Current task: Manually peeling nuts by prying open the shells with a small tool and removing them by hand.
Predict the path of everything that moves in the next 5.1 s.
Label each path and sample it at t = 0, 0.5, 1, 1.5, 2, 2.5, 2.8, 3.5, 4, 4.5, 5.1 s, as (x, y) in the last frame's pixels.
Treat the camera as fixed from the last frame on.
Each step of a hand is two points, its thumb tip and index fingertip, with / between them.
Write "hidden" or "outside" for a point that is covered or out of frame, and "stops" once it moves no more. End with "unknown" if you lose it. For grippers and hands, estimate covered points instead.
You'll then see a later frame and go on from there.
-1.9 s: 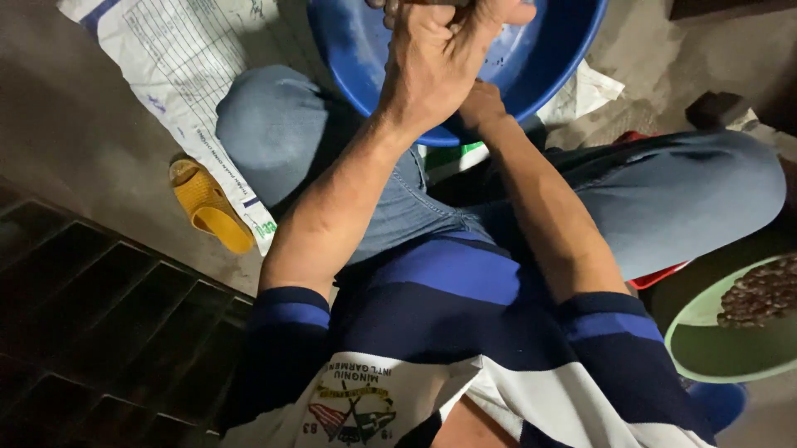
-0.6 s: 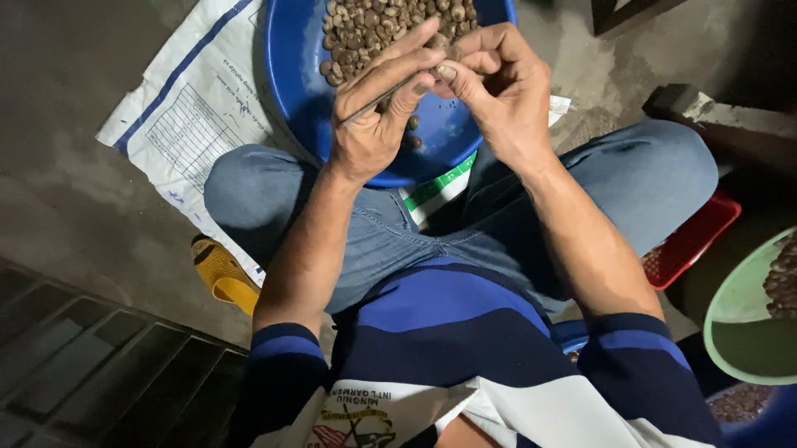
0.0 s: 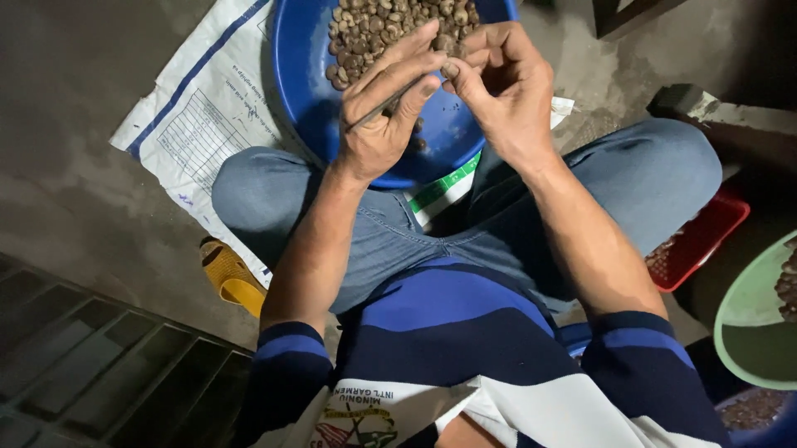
small metal knife: (389, 101) (388, 104) (372, 97) (369, 93) (365, 91) (365, 89) (377, 96) (375, 98) (382, 99) (380, 96) (375, 96)
left hand: (440, 88)/(442, 58) (439, 90)/(444, 63) (426, 83)/(437, 59) (424, 81)/(431, 54) (420, 77)/(430, 53) (418, 78)/(427, 51) (435, 91)/(440, 63) (432, 82)/(436, 59) (437, 94)/(444, 66) (435, 87)/(443, 65) (428, 82)/(433, 57)
right hand: (445, 68)/(463, 51) (449, 69)/(468, 52) (449, 78)/(473, 63) (456, 74)/(472, 58) (457, 72)/(458, 55) (463, 64)/(464, 45) (460, 66)/(468, 50) (451, 72)/(460, 41) (460, 67)/(452, 39) (461, 69)/(454, 28) (450, 80)/(448, 37)

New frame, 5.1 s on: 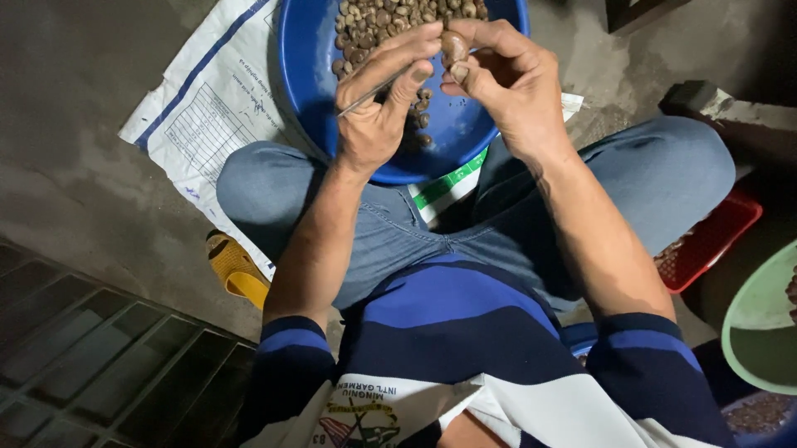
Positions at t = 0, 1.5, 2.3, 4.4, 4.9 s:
left hand: (433, 75)/(438, 49) (445, 81)/(451, 58) (433, 77)/(440, 54) (373, 64)/(371, 54) unknown
right hand: (456, 73)/(454, 29) (444, 71)/(463, 48) (445, 75)/(465, 34) (736, 195)/(752, 185) unknown

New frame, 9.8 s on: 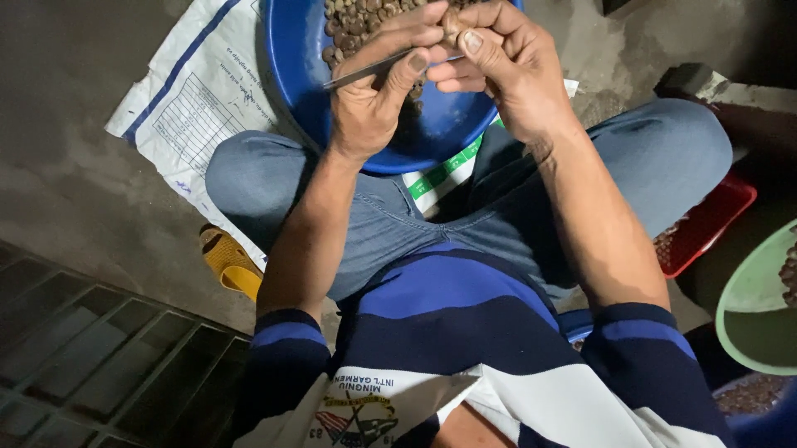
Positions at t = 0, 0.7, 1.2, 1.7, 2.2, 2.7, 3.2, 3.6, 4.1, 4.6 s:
brown cashew nut: (453, 26) (457, 29) (455, 49) (461, 30) (460, 31) (458, 32) (455, 37) (451, 39) (453, 35) (453, 43)
left hand: (428, 62)/(436, 35) (441, 76)/(452, 49) (426, 68)/(439, 40) (431, 66)/(439, 37) (434, 70)/(444, 42) (426, 66)/(436, 36) (424, 66)/(434, 36) (423, 60)/(433, 29) (430, 68)/(439, 39) (411, 62)/(428, 30)
right hand: (466, 41)/(457, 25) (481, 37)/(470, 42) (481, 38)/(465, 37) (462, 55)/(470, 20) (448, 55)/(473, 37) (449, 59)/(473, 35) (441, 59)/(468, 45) (449, 65)/(461, 29) (448, 61)/(460, 32) (465, 60)/(453, 40)

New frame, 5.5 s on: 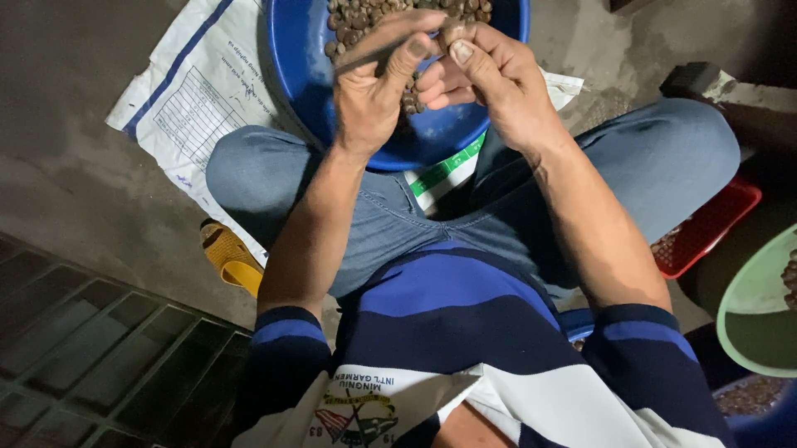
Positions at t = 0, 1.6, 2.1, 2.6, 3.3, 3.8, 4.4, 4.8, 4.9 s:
small metal knife: (380, 55) hidden hidden (343, 75) (351, 118) (385, 95) (352, 67) (361, 70) (367, 79)
brown cashew nut: hidden hidden hidden hidden (424, 43) (500, 59) (452, 21) (471, 14) (469, 16)
left hand: (424, 55)/(433, 24) (373, 43)/(371, 65) (373, 42)/(389, 52) (383, 58)/(382, 33) (410, 112)/(415, 72) (451, 90)/(467, 64) (419, 41)/(425, 10) (431, 51)/(441, 19) (437, 51)/(442, 19)

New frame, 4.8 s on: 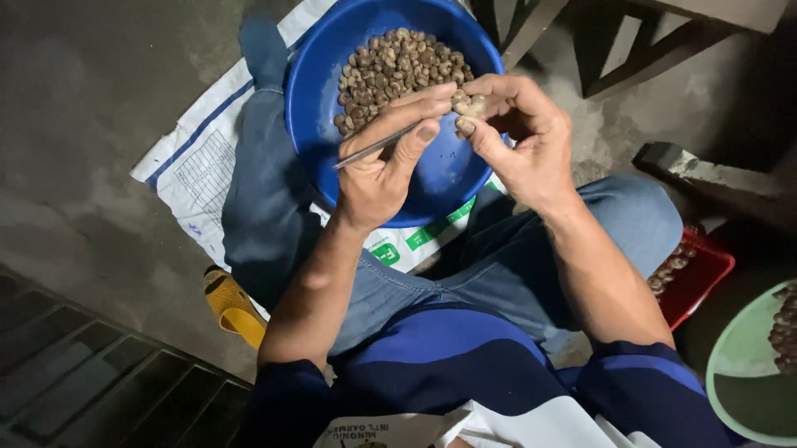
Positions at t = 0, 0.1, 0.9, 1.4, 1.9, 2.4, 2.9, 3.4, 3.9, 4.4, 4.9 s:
small metal knife: (382, 143) (387, 149) (384, 148) (393, 154) (395, 156) (395, 153) (381, 149) stops
brown cashew nut: (468, 105) (467, 106) (464, 96) (463, 108) (463, 110) (462, 110) (456, 101) (458, 99) (454, 94) (451, 102) (448, 109)
right hand: (462, 128)/(469, 90) (459, 127)/(468, 90) (460, 119)/(468, 78) (452, 126)/(462, 93) (452, 121)/(458, 93) (451, 123)/(458, 93) (447, 123)/(454, 89) (454, 120)/(456, 88) (475, 105)/(464, 77) (465, 121)/(462, 79) (458, 130)/(450, 82)

